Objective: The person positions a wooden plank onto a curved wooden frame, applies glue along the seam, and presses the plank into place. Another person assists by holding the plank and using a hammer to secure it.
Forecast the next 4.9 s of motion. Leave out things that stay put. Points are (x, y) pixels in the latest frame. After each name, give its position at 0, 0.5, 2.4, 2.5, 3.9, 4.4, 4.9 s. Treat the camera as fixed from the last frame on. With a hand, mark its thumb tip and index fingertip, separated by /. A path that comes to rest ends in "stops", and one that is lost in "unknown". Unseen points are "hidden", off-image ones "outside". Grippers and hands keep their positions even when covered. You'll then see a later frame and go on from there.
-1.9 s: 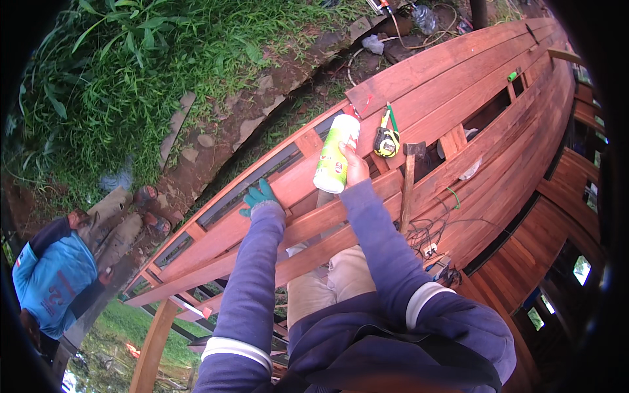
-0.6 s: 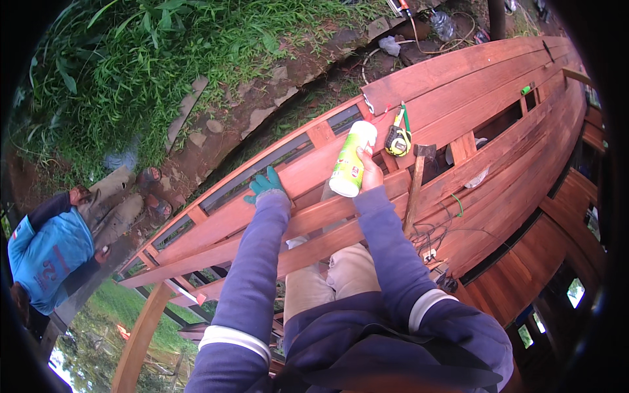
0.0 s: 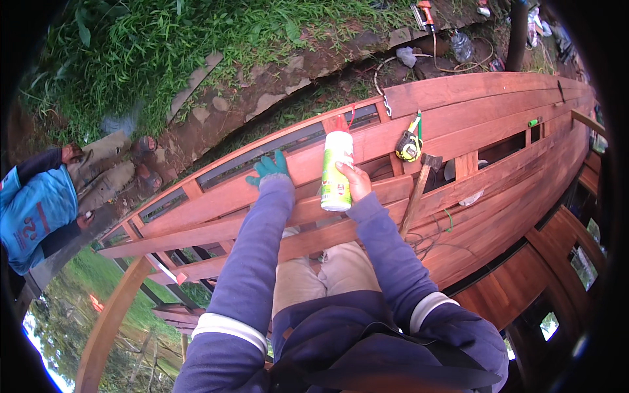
white and green glue bottle with red nozzle: (337, 171) (334, 180) (219, 180) (219, 181) (149, 210) (137, 214) (132, 219)
left hand: (280, 173)/(278, 152) (280, 171)/(279, 152) (210, 267)/(207, 274) (210, 269)/(209, 276) (209, 270)/(218, 263) (211, 269)/(220, 260) (206, 271)/(216, 263)
right hand: (338, 164)/(333, 164) (338, 171)/(330, 169) (225, 187)/(224, 169) (226, 189)/(226, 171) (151, 214)/(150, 201) (139, 217)/(137, 206) (132, 220)/(131, 211)

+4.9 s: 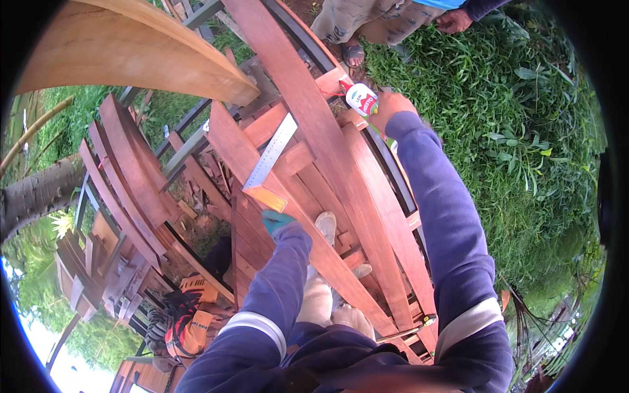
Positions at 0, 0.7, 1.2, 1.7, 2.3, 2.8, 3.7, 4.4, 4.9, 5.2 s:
white and green glue bottle with red nozzle: (368, 106) (409, 217) (398, 317) (429, 276) (391, 258) (391, 250) (280, 220) (237, 119) (247, 125) (287, 163)
left hand: (266, 211)/(273, 212) (264, 204)/(260, 204) (383, 275)/(391, 270) (276, 115)/(274, 115) (264, 103)/(260, 110) (265, 102)/(262, 108) (288, 187)/(306, 187) (228, 127)/(228, 137) (226, 132)/(224, 139) (226, 140)/(218, 138)
right hand: (377, 117)/(381, 110) (390, 211)/(403, 191) (395, 310)/(397, 293) (423, 281)/(433, 266) (384, 280)/(402, 252) (391, 272)/(405, 245) (325, 224)/(306, 194) (267, 125)/(275, 103) (268, 145)/(275, 117) (289, 182)/(304, 154)

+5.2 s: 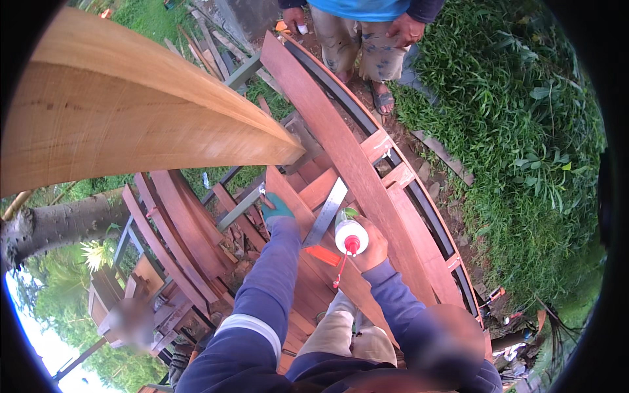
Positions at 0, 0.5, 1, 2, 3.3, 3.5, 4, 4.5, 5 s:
left hand: (275, 197)/(266, 193) (280, 189)/(276, 197) (276, 190)/(275, 197) (265, 195)/(262, 201) (270, 192)/(265, 200) (269, 192)/(267, 200) (268, 192)/(260, 197) (267, 190)/(265, 198) (250, 197)/(250, 202)
right hand: (343, 241)/(357, 216) (363, 231)/(373, 212) (391, 236)/(395, 217) (440, 199)/(435, 206) (442, 201)/(439, 207) (442, 201)/(440, 207) (440, 200)/(439, 206) (441, 195)/(436, 202) outside/(483, 388)

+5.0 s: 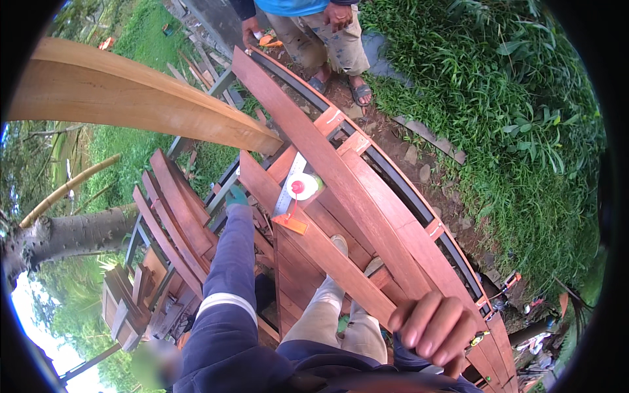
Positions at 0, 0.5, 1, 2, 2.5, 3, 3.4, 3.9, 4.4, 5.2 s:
long curved reddish wooden plank: (364, 208) (364, 208) (364, 208) (376, 252) (397, 245) (412, 227) (411, 229) (411, 229) (411, 229) (415, 237)
left hand: (234, 185)/(237, 191) (298, 288)/(292, 290) (319, 282)/(318, 274) (366, 231)/(389, 225) (364, 210)/(400, 197) (372, 183)/(405, 168) (375, 187)/(408, 171) (383, 191)/(407, 173) (402, 200)/(402, 175) (404, 192)/(396, 172)
right hand: (460, 365)/(437, 349) outside (359, 343)/(363, 344) (422, 328)/(445, 312) (443, 312)/(467, 292) (453, 285)/(477, 264) (453, 283)/(475, 265) (454, 285)/(474, 267) (459, 280)/(476, 269) (470, 271)/(472, 275)

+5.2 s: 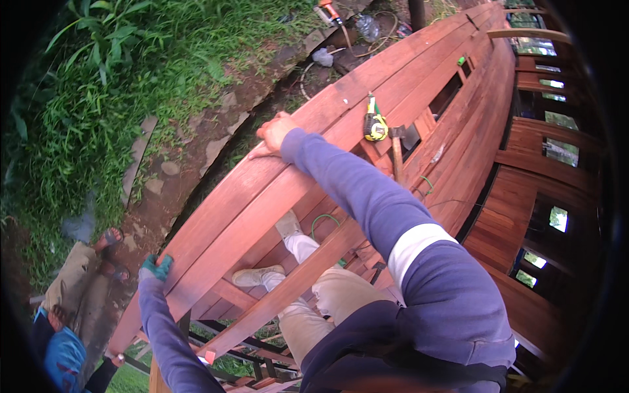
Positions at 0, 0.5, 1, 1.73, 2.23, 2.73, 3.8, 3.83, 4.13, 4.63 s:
long curved reddish wooden plank: (231, 196) (228, 196) (225, 197) (222, 197) (222, 199) (233, 183) (236, 171) (234, 173) (231, 162) (232, 194)
left hand: (169, 259)/(155, 259) (167, 259)/(155, 259) (165, 257)/(156, 258) (166, 257)/(156, 256) (168, 253)/(156, 252) (210, 189)/(199, 189) (207, 183)/(197, 180) (203, 186)/(194, 183) (192, 191)/(186, 197) (194, 232)/(183, 222)
right hand: (252, 159)/(267, 139) (251, 159)/(267, 140) (251, 156)/(268, 138) (251, 154)/(268, 136) (253, 151)/(269, 133) (253, 145)/(267, 129) (311, 191)/(318, 181) (321, 208)/(328, 198) (315, 230)/(326, 217) (319, 262)/(329, 252)

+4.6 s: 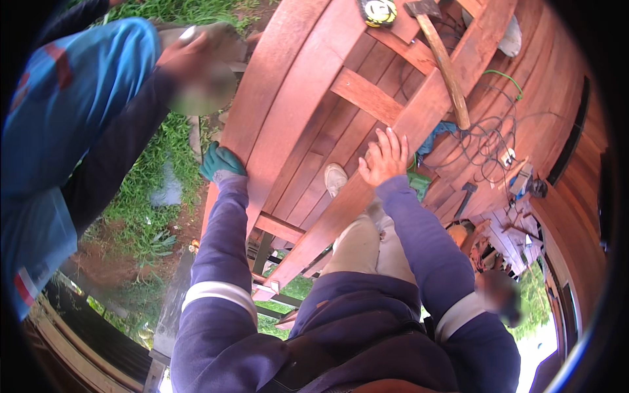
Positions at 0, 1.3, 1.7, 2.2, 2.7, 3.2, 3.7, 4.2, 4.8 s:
long curved reddish wooden plank: (254, 103) (262, 54) (268, 44) (256, 41) (258, 41) (259, 48) (258, 48) stops
left hand: (221, 147)/(214, 142) (227, 129)/(224, 131) (226, 119)/(224, 119) (222, 119)/(217, 121) (231, 107)/(225, 103) (234, 102)/(229, 98) (228, 103)/(221, 98) (230, 99)/(221, 91) (230, 97)/(220, 87)
right hand: (361, 158)/(372, 144) (364, 141)/(373, 130) (364, 133)/(404, 136) (351, 123)/(396, 130) (357, 116)/(393, 114) (382, 196)/(393, 194) (394, 192)/(394, 189) (389, 176)/(388, 173) (387, 172)/(385, 169)

